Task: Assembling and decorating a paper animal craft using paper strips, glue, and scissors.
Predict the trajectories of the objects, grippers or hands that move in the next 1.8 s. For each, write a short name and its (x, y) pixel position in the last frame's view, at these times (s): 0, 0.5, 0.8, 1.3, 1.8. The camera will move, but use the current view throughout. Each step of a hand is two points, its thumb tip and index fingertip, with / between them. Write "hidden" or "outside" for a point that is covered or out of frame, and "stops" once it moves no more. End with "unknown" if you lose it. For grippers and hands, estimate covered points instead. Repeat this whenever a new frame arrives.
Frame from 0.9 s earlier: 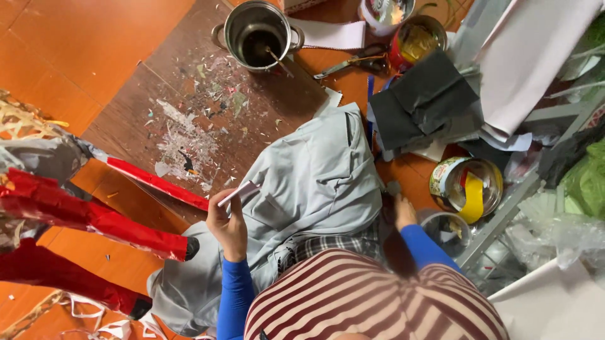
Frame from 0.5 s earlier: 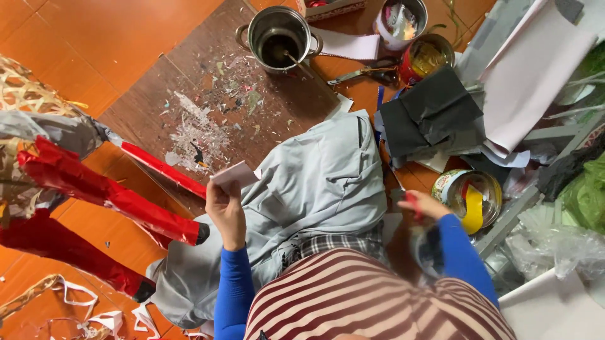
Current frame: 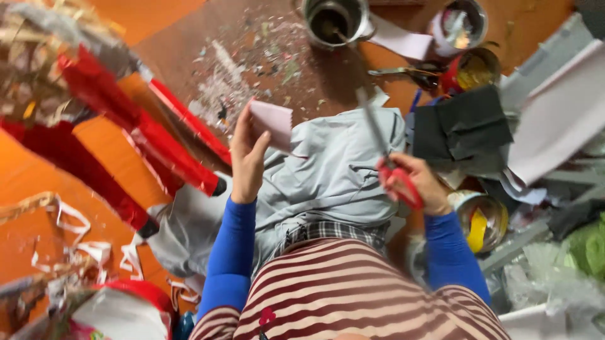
folded pale pink paper: (273, 124) (284, 135) (285, 134) (303, 150) (303, 154)
red-handled scissors: (386, 161) (354, 175) (355, 174) (346, 175) (339, 175)
left hand: (268, 135)/(251, 102) (277, 143)/(265, 109) (277, 145)/(266, 110) (290, 160)/(295, 129) (292, 159)/(292, 132)
right hand: (391, 178)/(380, 166) (376, 196)/(348, 187) (378, 191)/(348, 188) (372, 183)/(337, 188) (351, 185)/(338, 191)

